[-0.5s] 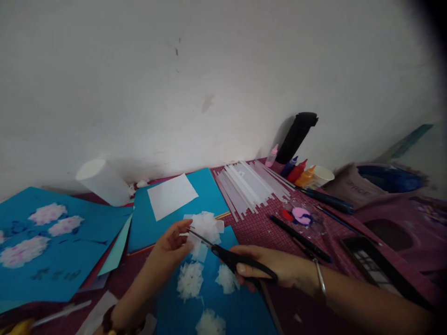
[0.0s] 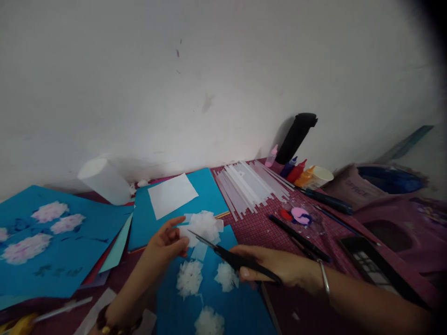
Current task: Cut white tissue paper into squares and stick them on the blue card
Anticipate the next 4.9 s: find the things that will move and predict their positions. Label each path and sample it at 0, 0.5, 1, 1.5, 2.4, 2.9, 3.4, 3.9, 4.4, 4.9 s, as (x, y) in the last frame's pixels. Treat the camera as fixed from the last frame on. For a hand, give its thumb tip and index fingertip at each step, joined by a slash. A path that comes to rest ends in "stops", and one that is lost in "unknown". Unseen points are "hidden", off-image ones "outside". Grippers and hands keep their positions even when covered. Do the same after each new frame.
black-handled scissors: (226, 255) (225, 257) (225, 257) (227, 259) (231, 260) (243, 250) (231, 249) (232, 242) (234, 230) (243, 239)
small white tissue paper piece: (189, 237) (190, 238) (191, 237) (190, 236) (195, 245) (192, 232) (196, 236) (201, 230) (198, 231) (198, 231)
thin white tissue strip: hidden hidden hidden hidden hidden hidden hidden (194, 218) (207, 213) hidden
left hand: (191, 235)/(186, 219) (193, 246)/(196, 219) (193, 246)/(199, 220) (194, 249)/(196, 216) (196, 251)/(202, 239) (192, 231)/(188, 232) (198, 229)/(194, 236) (205, 221)/(200, 230) (202, 213)/(201, 207) unknown
right hand: (242, 279)/(231, 271) (243, 282)/(229, 269) (242, 280)/(226, 269) (253, 266)/(230, 275) (261, 263)/(231, 278) (263, 275)/(239, 258) (246, 276)/(227, 255) (240, 263)/(229, 251) (251, 244)/(235, 222) (259, 262)/(242, 234)

